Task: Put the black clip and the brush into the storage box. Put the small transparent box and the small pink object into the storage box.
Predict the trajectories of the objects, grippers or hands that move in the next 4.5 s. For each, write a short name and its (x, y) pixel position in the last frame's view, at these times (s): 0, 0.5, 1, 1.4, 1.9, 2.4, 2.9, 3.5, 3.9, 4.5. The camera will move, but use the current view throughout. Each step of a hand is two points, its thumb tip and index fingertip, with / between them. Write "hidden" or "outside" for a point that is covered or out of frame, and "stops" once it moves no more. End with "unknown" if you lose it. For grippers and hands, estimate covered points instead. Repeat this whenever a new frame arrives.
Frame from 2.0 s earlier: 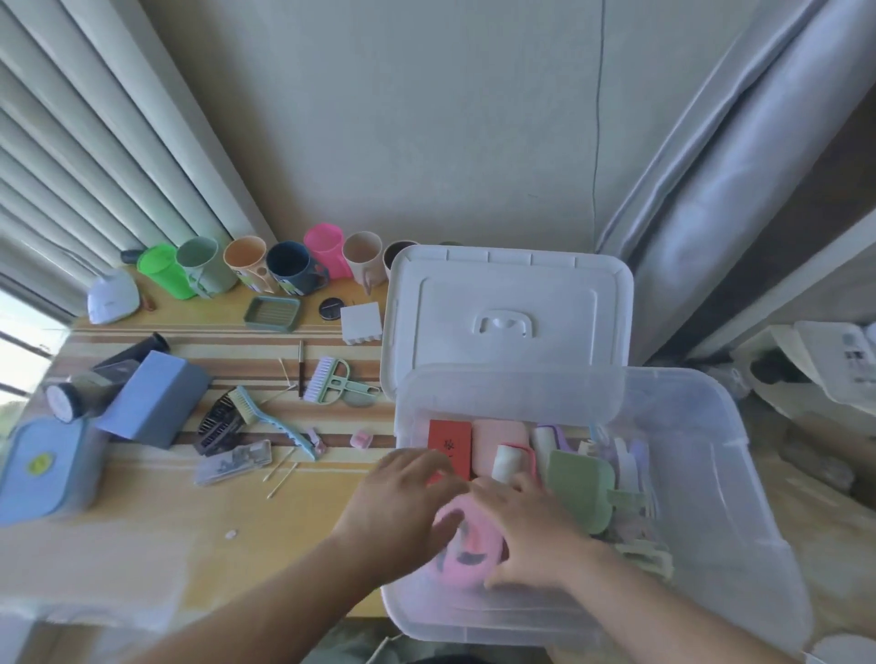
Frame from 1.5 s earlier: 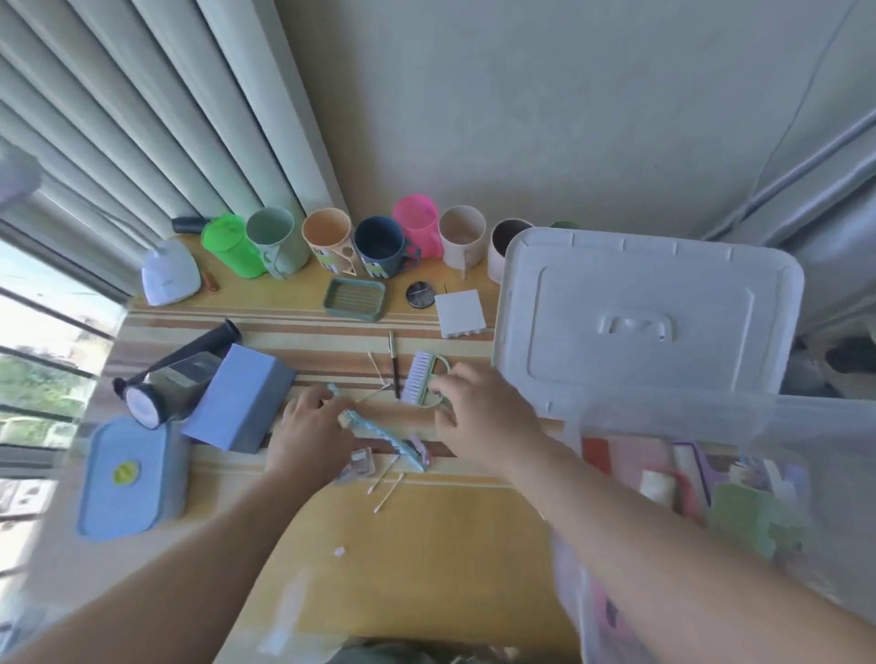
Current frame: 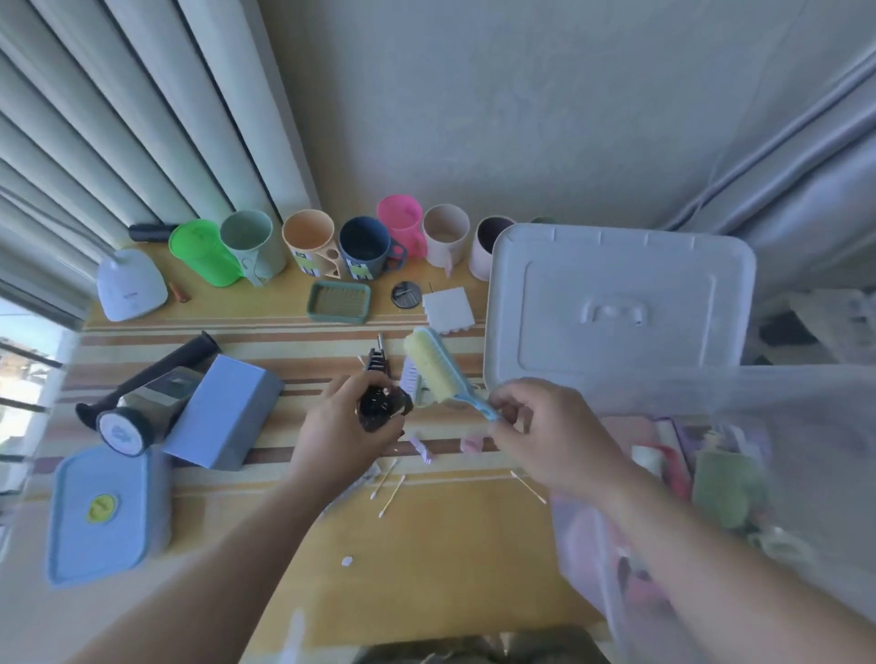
blue long-handled scrub brush: (449, 374) (706, 561) (698, 569) stops
black hair claw clip: (378, 383) (731, 453) (784, 504) (771, 509) (726, 496) (648, 437) hidden hidden hidden hidden
dark gray rectangular hair clip: (383, 409) (721, 495) (779, 549) (784, 563) (773, 521) (800, 442) (760, 447) stops
left hand: (399, 424)/(393, 388) (710, 511)/(707, 438) (799, 577)/(746, 481) (826, 589)/(720, 475) (694, 501)/(712, 486) (630, 475)/(626, 478) (617, 465)/(617, 441) (684, 480)/(683, 419) (451, 454)/(437, 407) (352, 517)/(335, 471)
right hand: (494, 428)/(493, 423) (792, 573)/(785, 577) (795, 586)/(751, 506) (780, 593)/(758, 550) (781, 536)/(794, 514) (793, 452)/(822, 454) (779, 466)/(769, 454) (766, 465)/(759, 426) (560, 428)/(540, 402) (475, 463)/(461, 451)

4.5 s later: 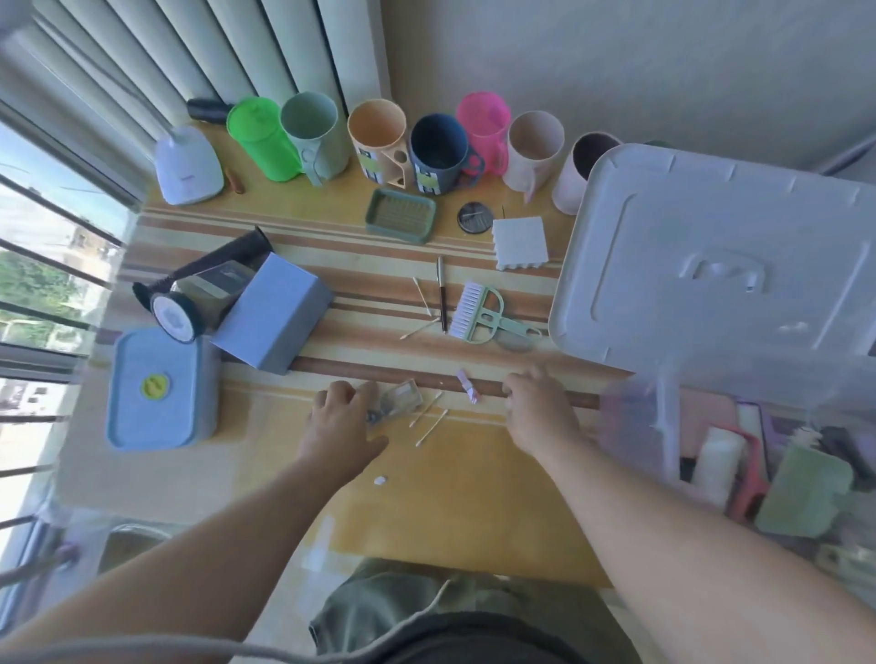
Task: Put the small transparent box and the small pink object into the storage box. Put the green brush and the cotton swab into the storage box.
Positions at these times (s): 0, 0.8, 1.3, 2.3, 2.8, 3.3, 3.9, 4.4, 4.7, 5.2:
small transparent box: (394, 403) (379, 401) (495, 339) (777, 559) (743, 566) stops
small lilac-pink clip: (468, 386) (457, 399) (653, 351) (775, 485) (818, 532) stops
green brush with white bristles: (482, 315) (482, 315) (482, 315) (482, 315) (482, 315) (482, 315) (482, 315) (477, 320) (479, 354) (432, 422)
cotton swab: (422, 296) (422, 296) (422, 296) (422, 296) (422, 296) (422, 296) (422, 296) (422, 296) (405, 299) (377, 304)
left hand: (386, 440)/(373, 392) (377, 422)/(364, 391) (505, 386)/(491, 336) (807, 585)/(796, 544) (794, 536)/(791, 523) (738, 515)/(759, 507) (492, 366)/(498, 328) (405, 344)/(420, 306) (418, 322)/(428, 289) (384, 340)/(388, 338)
right hand: (519, 410)/(506, 396) (469, 402)/(474, 403) (661, 361)/(679, 373) (865, 558)/outside (855, 524)/(828, 501) (819, 517)/(818, 466) (619, 351)/(609, 308) (520, 343)/(516, 329) (513, 367)/(511, 352) (475, 404)/(455, 390)

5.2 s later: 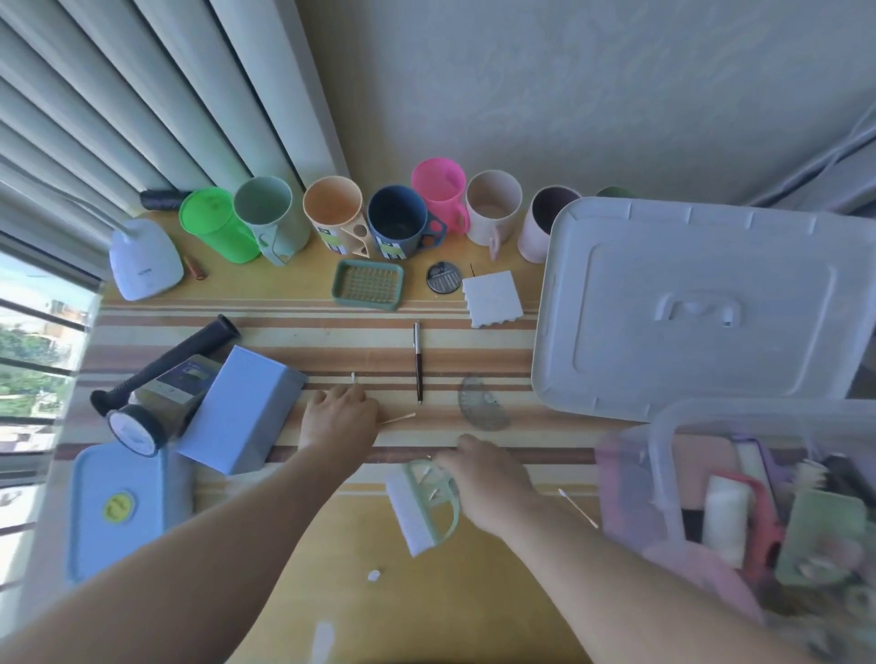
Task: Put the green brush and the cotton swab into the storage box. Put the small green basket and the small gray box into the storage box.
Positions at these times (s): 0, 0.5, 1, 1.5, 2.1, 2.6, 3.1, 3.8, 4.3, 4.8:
green brush with white bristles: (423, 502) (418, 530) (496, 511) (712, 532) (789, 486) (736, 471) stops
cotton swab: (353, 379) (355, 390) (356, 400) (358, 412) stops
cotton swab: (398, 419) (389, 413) (423, 394) (730, 506) (719, 513) (686, 524) stops
small green basket: (368, 283) (368, 283) (368, 283) (368, 283) (368, 283) (368, 283) (368, 283) (373, 286) (377, 344) (387, 393)
gray translucent protractor: (482, 403) (482, 403) (482, 403) (482, 403) (482, 403) (482, 403) (482, 403) (467, 403) (454, 425) (461, 440)
left hand: (364, 418)/(368, 413) (357, 413)/(362, 413) (401, 406)/(399, 407) (713, 512)/(701, 509) (710, 554)/(702, 540) (735, 505)/(724, 449) (400, 452)/(393, 403) (358, 316)/(364, 291) (375, 372)/(365, 336) (392, 433)/(375, 393)
right hand: (466, 479)/(443, 465) (465, 503)/(453, 501) (569, 499)/(548, 481) (797, 556)/(755, 517) (861, 530)/(843, 499) (812, 508)/(804, 455) (522, 424)/(517, 379) (464, 419)/(483, 395) (476, 447)/(477, 414) (475, 457)/(471, 424)

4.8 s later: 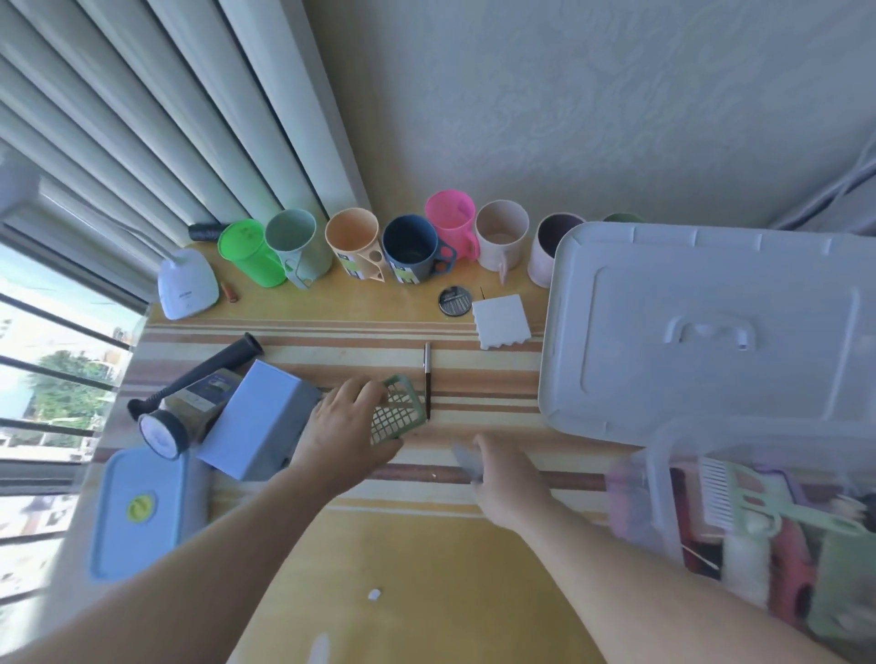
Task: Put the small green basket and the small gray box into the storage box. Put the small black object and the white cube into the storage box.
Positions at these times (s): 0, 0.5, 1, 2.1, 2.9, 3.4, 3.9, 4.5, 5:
small green basket: (394, 409) (522, 415) (776, 581) outside stops
gray translucent protractor: (467, 460) (746, 461) hidden hidden hidden hidden hidden hidden hidden
small round black case: (454, 301) (454, 301) (454, 301) (454, 301) (461, 294) (440, 344) (441, 362) (784, 586) hidden
white honeycomb cube: (501, 322) (501, 322) (501, 322) (501, 322) (485, 331) (480, 394) (533, 398) outside outside
left hand: (395, 447)/(380, 407) (553, 491)/(541, 380) outside/(873, 574) (628, 462)/(613, 417) (453, 327)/(484, 281) (438, 347)/(443, 337) (447, 388)/(453, 330) (808, 631)/(814, 557) (695, 537)/(710, 514)
right hand: (479, 477)/(476, 443) (804, 462)/(757, 451) outside outside (513, 343)/(495, 294) (504, 408)/(481, 355) (539, 436)/(518, 326) outside outside

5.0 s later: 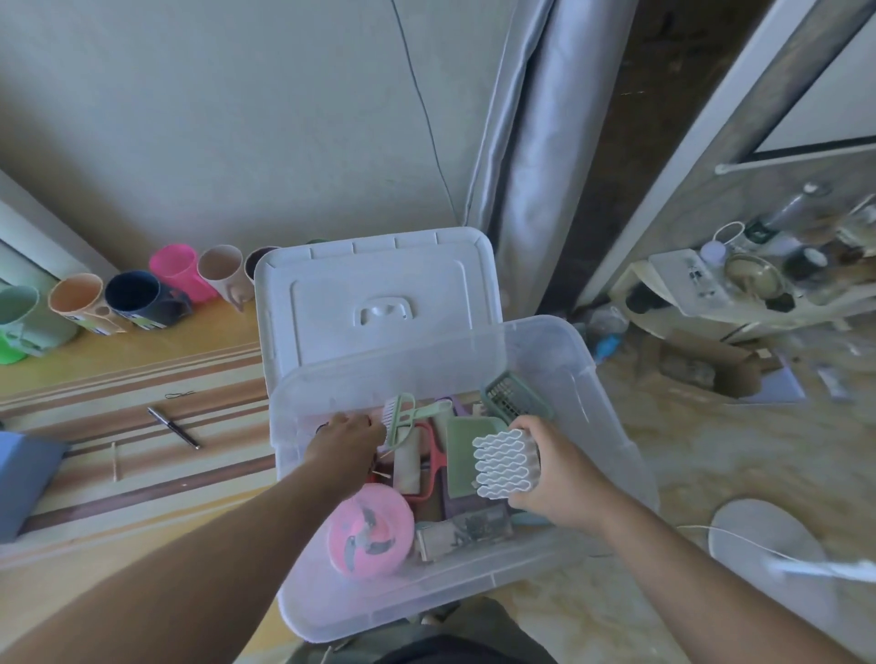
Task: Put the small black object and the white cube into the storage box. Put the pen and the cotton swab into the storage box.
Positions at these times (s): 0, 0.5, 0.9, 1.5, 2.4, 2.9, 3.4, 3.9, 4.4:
cotton swab: (115, 461) (115, 461) (115, 461) (115, 461) (114, 442) (154, 426) (203, 408) (263, 385) (430, 485)
cotton swab: hidden hidden hidden hidden hidden hidden (324, 501) (263, 385) (433, 498)
white honeycomb cube: (505, 463) (473, 454) (474, 474) stops
black and silver pen: (174, 427) (174, 427) (174, 427) (174, 427) (192, 437) (159, 399) (393, 435) (456, 508) (467, 506)
left hand: (353, 454)/(372, 437) (356, 466)/(379, 455) (328, 473)/(339, 442) (167, 504)/(170, 466) (110, 455)/(106, 462) (195, 479)/(205, 469) (295, 486)/(310, 474) (239, 392)/(237, 392) (425, 487)/(419, 478)
right hand: (513, 507)/(508, 435) (475, 492)/(480, 417) (471, 494)/(473, 425) (205, 433)/(192, 401) (209, 445)/(216, 446) (175, 408)/(179, 405) (408, 452)/(406, 439) (467, 503)/(474, 499) (492, 486)/(486, 466)

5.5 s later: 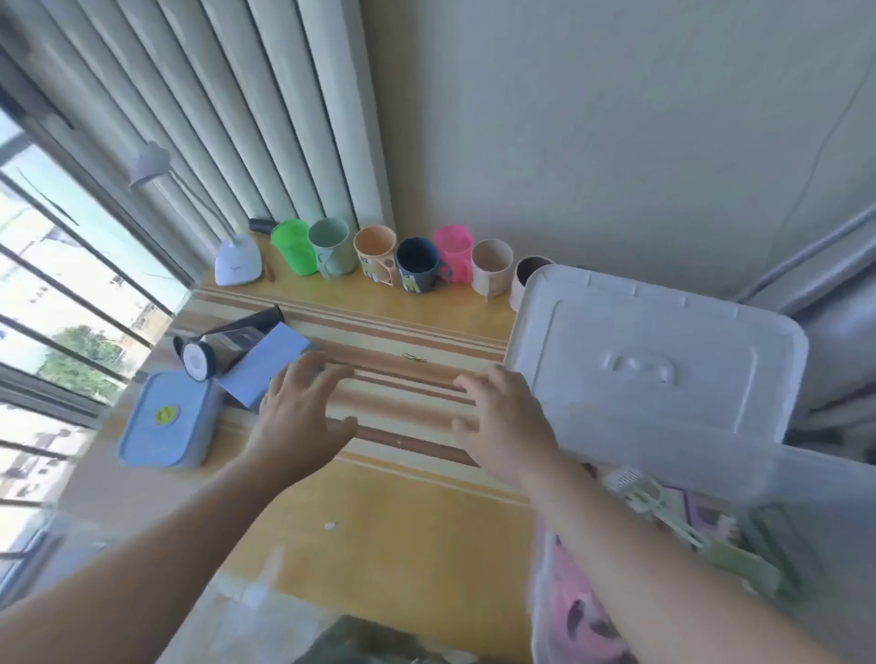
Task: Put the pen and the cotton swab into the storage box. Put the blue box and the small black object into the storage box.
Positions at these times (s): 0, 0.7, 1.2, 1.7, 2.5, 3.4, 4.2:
plain blue box: (263, 364) (315, 379) (336, 425) (437, 408) (723, 605) (732, 505) hidden
small black hairpin: (413, 357) (411, 360) (396, 412) (568, 440) hidden hidden hidden
left hand: (350, 420)/(348, 374) (300, 404)/(305, 342) (307, 446)/(313, 386) (418, 457)/(420, 373) outside/(748, 549) (668, 558)/(700, 504) (217, 381)/(212, 336)
right hand: (459, 415)/(458, 384) (408, 360)/(416, 354) (420, 416)/(414, 415) (594, 460)/(596, 472) outside/(780, 564) (799, 582)/(822, 504) (387, 427)/(384, 392)

